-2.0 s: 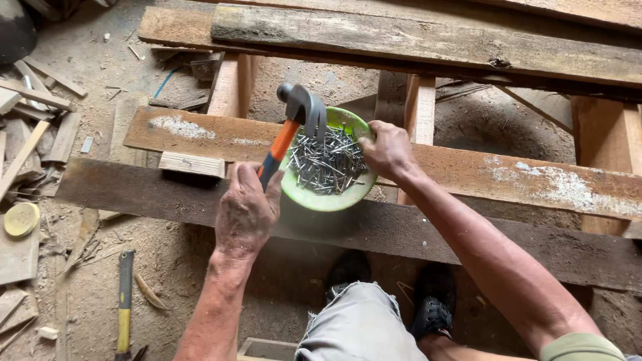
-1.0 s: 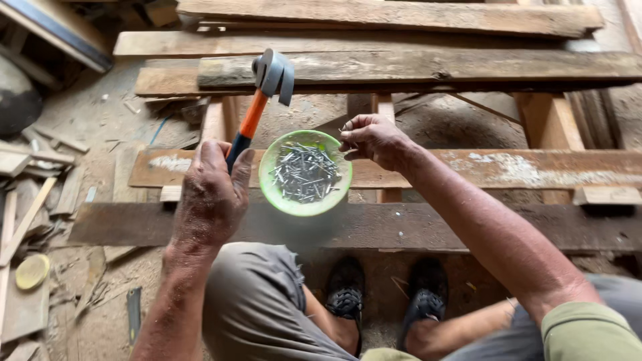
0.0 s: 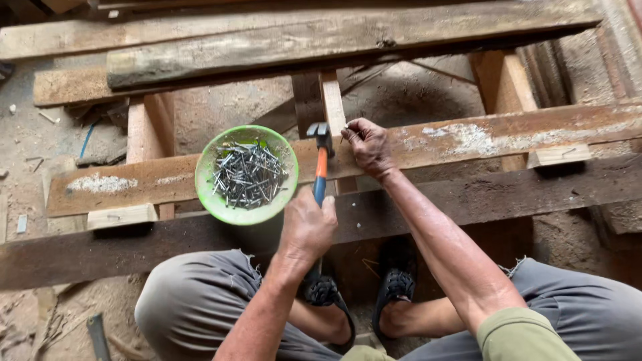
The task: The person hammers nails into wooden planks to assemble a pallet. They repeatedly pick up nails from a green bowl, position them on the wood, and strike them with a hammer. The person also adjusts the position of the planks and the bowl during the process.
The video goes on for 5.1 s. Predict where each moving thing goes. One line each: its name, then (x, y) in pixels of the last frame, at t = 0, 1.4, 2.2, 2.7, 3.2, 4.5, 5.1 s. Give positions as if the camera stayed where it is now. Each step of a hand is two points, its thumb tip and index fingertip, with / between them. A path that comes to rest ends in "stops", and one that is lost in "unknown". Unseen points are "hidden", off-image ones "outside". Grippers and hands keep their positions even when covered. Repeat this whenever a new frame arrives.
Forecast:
claw hammer with orange and blue handle: (320, 180) (333, 124) (328, 114) (326, 161) (323, 165) (334, 178) (324, 184)
steel nail: hidden hidden hidden hidden (373, 142) (350, 165) (357, 167)
left hand: (327, 195)/(320, 199) (336, 144)/(329, 149) (338, 142)/(324, 148) (329, 185)/(320, 183) (326, 183)/(315, 188) (331, 198)/(323, 204) (325, 206)/(316, 214)
right hand: (340, 128)/(343, 130) (356, 131)/(361, 140) (356, 133)/(361, 140) (356, 134)/(359, 139) (381, 134)/(375, 129) (344, 161)/(343, 163) (373, 123)/(375, 126)

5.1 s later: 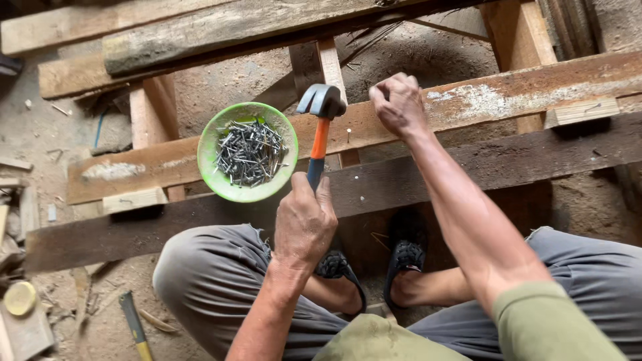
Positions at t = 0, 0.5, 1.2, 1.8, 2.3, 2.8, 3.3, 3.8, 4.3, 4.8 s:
claw hammer with orange and blue handle: (318, 156) (333, 160) (340, 142) (333, 168) (331, 163) (333, 161) (328, 177) (333, 177) (330, 172) (330, 172)
small pale wooden spacer block: (134, 201) (134, 201) (134, 201) (134, 201) (134, 201) (134, 201) (134, 201) (141, 197) (115, 205) (108, 137)
left hand: (320, 178)/(313, 188) (341, 185)/(323, 185) (345, 171)/(332, 172) (336, 192)/(320, 191) (339, 184)/(321, 182) (334, 188)/(316, 181) (198, 160)/(193, 163) (167, 187)/(104, 189) (130, 188)/(92, 197) (128, 125)/(78, 130)
right hand: (372, 91)/(376, 94) (374, 90)/(382, 104) (374, 91)/(382, 105) (374, 94)/(382, 103) (371, 87)/(379, 104) (373, 87)/(379, 95) (362, 173)/(338, 152) (352, 184)/(334, 161) (229, 237)/(211, 214) (197, 149)/(178, 130)

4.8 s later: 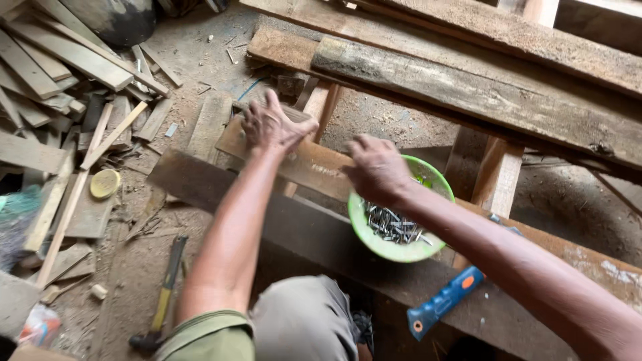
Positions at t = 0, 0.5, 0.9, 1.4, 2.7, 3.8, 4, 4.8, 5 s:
small pale wooden spacer block: (281, 115) (291, 130) (291, 128) (289, 129) (290, 128) (287, 131) (293, 132) hidden hidden
weathered grey plank with a knot: (512, 108) (495, 111) (497, 130) (481, 162) (482, 156) (475, 171) (473, 172) (454, 159) (451, 159)
left hand: (314, 121)/(269, 99) (322, 139)/(281, 116) (319, 135)/(276, 117) (315, 134)/(275, 118) (318, 134)/(276, 120) (312, 137)/(276, 117) (320, 138)/(285, 115) (587, 234)/(609, 180) (570, 221)/(591, 172)
right hand: (351, 174)/(348, 149) (498, 135)/(522, 88) (504, 159)/(514, 113) (484, 180)/(496, 141) (464, 165)/(488, 136) (483, 180)/(497, 147) (486, 183)/(498, 148) outside outside

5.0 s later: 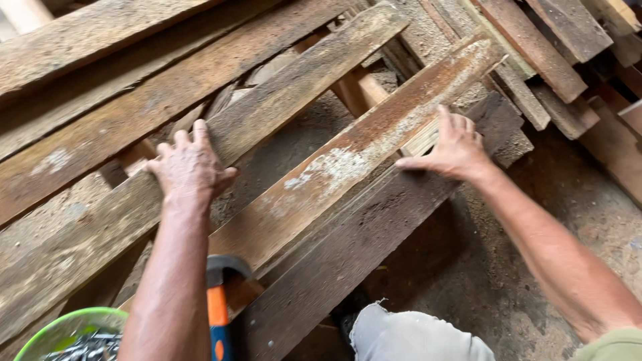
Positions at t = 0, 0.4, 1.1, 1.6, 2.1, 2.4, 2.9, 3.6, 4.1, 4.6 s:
small pale wooden spacer block: (423, 138) (440, 127) (371, 87) (379, 89) (384, 87) stops
weathered grey plank with a knot: (166, 183) (170, 183) (160, 190) (173, 199) (172, 198) (172, 202) (174, 198) (181, 205) (175, 207) (174, 205)
left hand: (236, 177)/(199, 128) (240, 171)/(201, 126) (243, 165)/(202, 128) (252, 180)/(211, 141) (238, 173)/(196, 142) (113, 229)/(105, 231) (116, 241)/(100, 235) (135, 244)/(103, 238) (138, 243)/(102, 233) (138, 239)/(101, 230)
right hand: (399, 165)/(439, 107) (434, 141)/(444, 103) (348, 107)/(391, 55) (350, 112)/(400, 50) (318, 123)/(332, 80) (222, 155)/(214, 131) (218, 163)/(217, 139) (187, 146)/(224, 154) (148, 343)/(142, 332) (122, 333)/(120, 323)

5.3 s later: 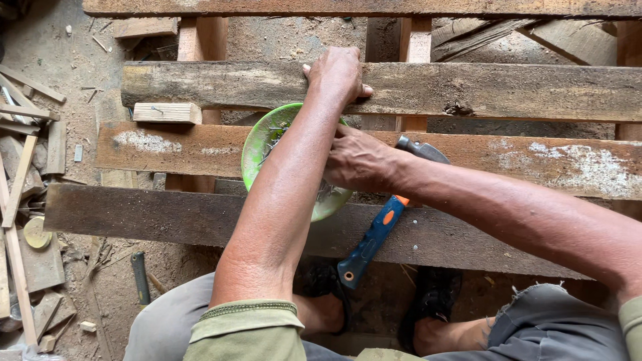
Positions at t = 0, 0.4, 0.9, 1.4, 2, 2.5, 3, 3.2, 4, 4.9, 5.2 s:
claw hammer with orange and blue handle: (390, 212) (390, 212) (390, 212) (397, 199) (434, 80) (405, 102) (413, 122) (472, 54) (446, 50) (418, 93) (410, 111)
weathered grey plank with a knot: (411, 89) (414, 88) (426, 85) stops
steel nail: hidden hidden (479, 53) (435, 59) (435, 66) stops
left hand: (374, 95)/(355, 65) (373, 92)/(356, 67) (375, 85)/(360, 59) (401, 218)/(380, 202) (438, 88)/(426, 96) (414, 111)/(404, 118) (414, 143)/(409, 146) (468, 98)/(447, 104) (441, 82)/(423, 94) (428, 124)/(401, 129) (412, 133)/(398, 143)
right hand: (326, 162)/(330, 169) (345, 144)/(337, 152) (477, 55)/(474, 51) (424, 58)/(426, 53) (423, 66)/(421, 62) (467, 31)/(459, 46) (455, 50)/(458, 71) (456, 53)/(461, 69) (460, 49)/(459, 74) (460, 47)/(462, 71) (481, 37)/(475, 52)

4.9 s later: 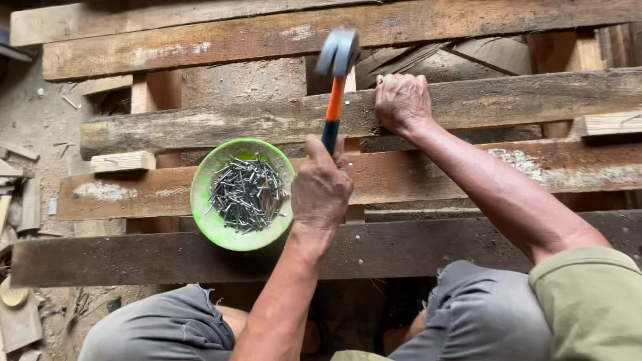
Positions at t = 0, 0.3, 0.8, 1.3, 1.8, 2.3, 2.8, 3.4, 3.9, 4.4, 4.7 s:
claw hammer with orange and blue handle: (332, 120) (334, 135) (325, 150) (322, 150) (337, 141) (337, 121) (319, 100) (338, 147) (344, 144) (341, 128) (343, 152)
steel nail: hidden hidden (349, 98) (352, 115) (355, 118) (360, 118) (360, 118) hidden hidden hidden hidden
left hand: (345, 146)/(328, 152) (339, 155)/(332, 163) (332, 161)/(328, 177) (326, 161)/(325, 178) (340, 164)/(332, 173) (350, 157)/(328, 163) (333, 147)/(316, 147) (347, 170)/(327, 172) (351, 179)/(333, 182) (345, 151)/(336, 161) (347, 175)/(336, 179)
right hand: (380, 73)/(389, 92) (395, 62)/(396, 75) (359, 89)/(355, 91) (350, 106)/(351, 110) (352, 108)/(355, 116) (388, 79)/(393, 72) (388, 79)/(403, 89) stops

